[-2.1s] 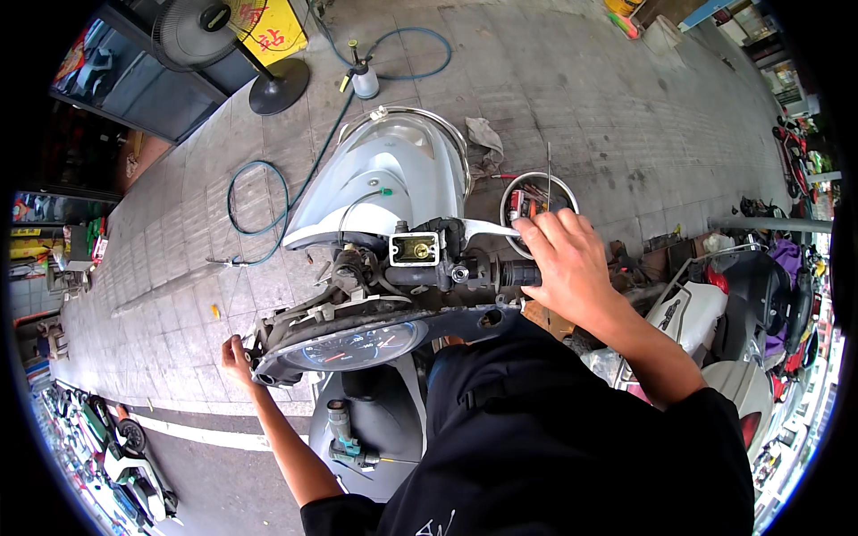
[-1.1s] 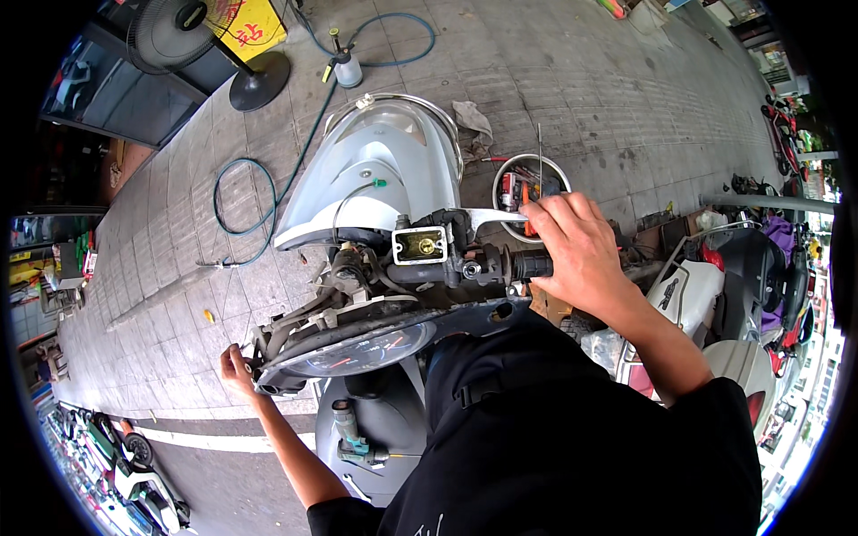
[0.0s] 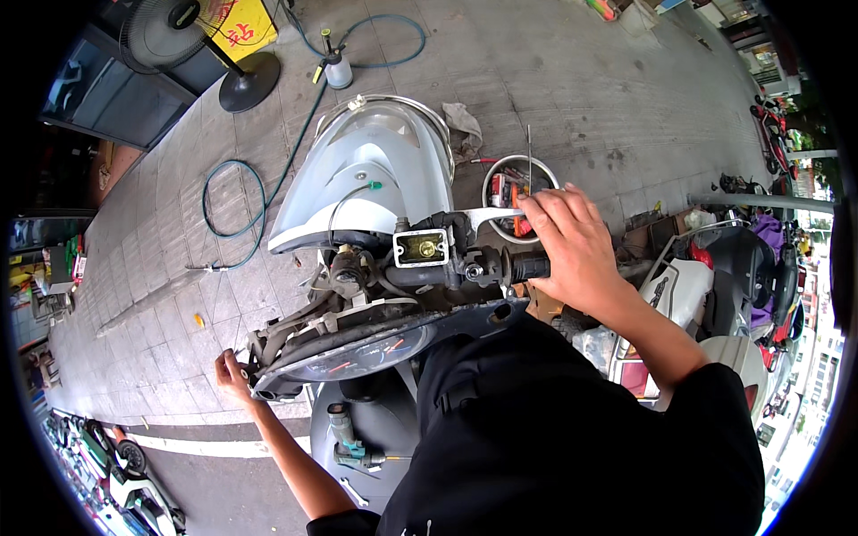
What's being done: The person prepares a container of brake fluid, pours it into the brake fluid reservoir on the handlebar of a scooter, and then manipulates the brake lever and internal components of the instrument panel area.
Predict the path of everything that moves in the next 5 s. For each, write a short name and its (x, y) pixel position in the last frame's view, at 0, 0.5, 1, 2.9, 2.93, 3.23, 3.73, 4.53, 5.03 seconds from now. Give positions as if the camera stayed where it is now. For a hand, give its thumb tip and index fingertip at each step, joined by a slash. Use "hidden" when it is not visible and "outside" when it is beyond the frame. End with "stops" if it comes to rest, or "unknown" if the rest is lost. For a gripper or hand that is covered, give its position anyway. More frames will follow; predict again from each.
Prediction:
silver brake lever: (505, 212) (489, 206) (480, 181) (487, 186) (487, 186) (489, 195) (490, 208) (487, 183) (488, 183)
left hand: (227, 348)/(233, 349) (233, 360)/(240, 360) (241, 366)/(248, 367) stops
right hand: (532, 275)/(523, 203) (529, 260)/(512, 186) (532, 248)/(498, 169) (535, 251)/(504, 165) (535, 251)/(504, 165) (536, 249)/(509, 184) (542, 259)/(512, 205) (535, 254)/(502, 167) (536, 251)/(503, 168)

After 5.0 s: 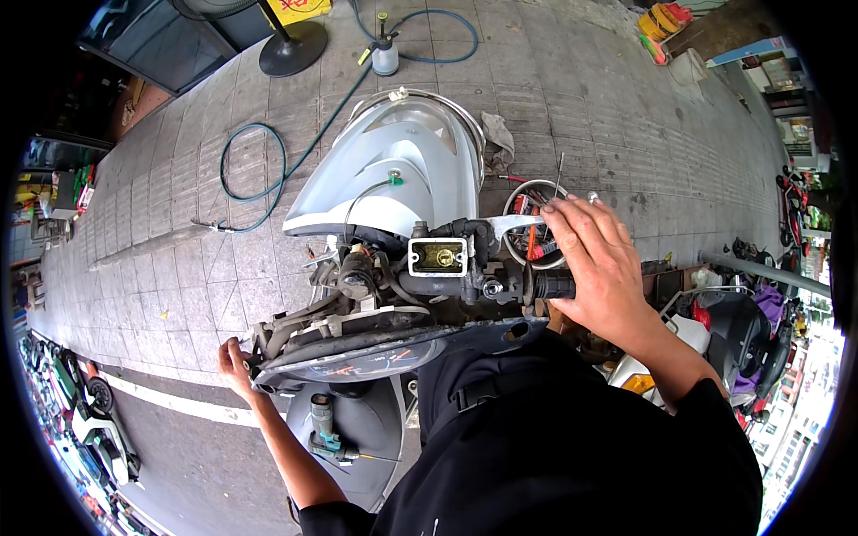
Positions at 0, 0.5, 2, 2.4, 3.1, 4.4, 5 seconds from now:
silver brake lever: (528, 220) (529, 224) (528, 233) (527, 220) (528, 237) (529, 234) (530, 225)
right hand: (558, 294)/(549, 211) (557, 293)/(549, 213) (563, 294)/(548, 228) (557, 293)/(546, 210) (562, 298)/(548, 236) (560, 301)/(547, 230) (558, 295)/(550, 214)

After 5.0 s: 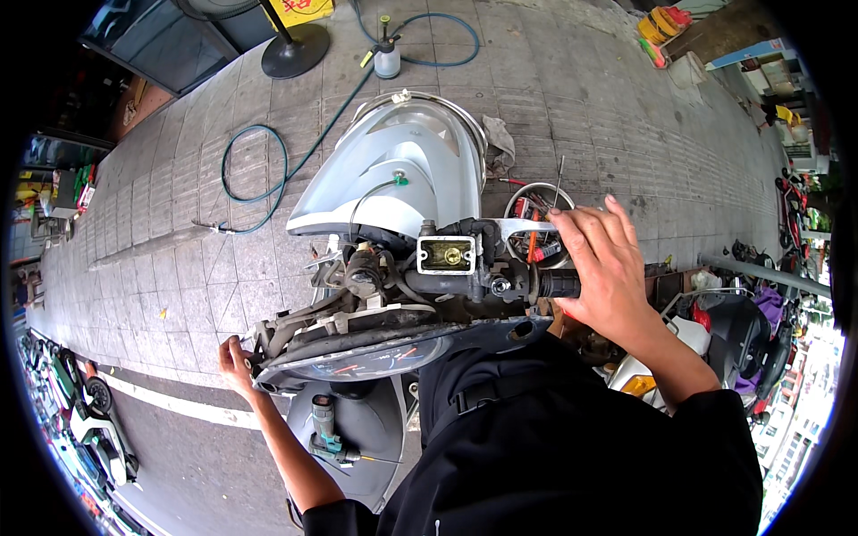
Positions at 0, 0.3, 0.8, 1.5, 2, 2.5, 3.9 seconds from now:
right hand: (560, 294)/(554, 213) (558, 292)/(554, 215) (561, 296)/(557, 240) (560, 297)/(554, 208) (560, 295)/(555, 207) (565, 293)/(557, 230) (560, 295)/(555, 207)

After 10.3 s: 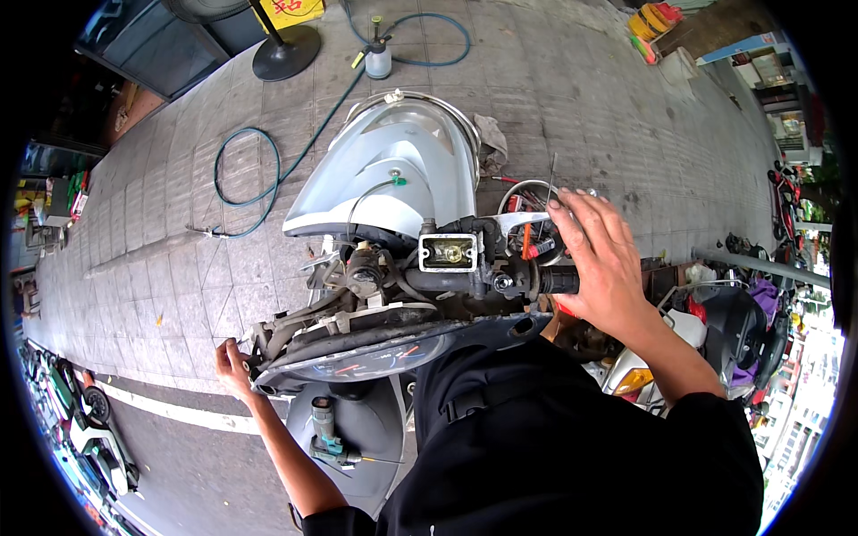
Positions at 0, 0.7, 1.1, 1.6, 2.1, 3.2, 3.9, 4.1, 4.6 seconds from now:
silver brake lever: (532, 216) (537, 220) (531, 231) (530, 242) hidden (530, 243) (530, 222) (531, 226) (531, 230)
right hand: (559, 288)/(551, 203) (555, 285)/(558, 210) (554, 289)/(553, 226) (555, 297)/(550, 235) unknown

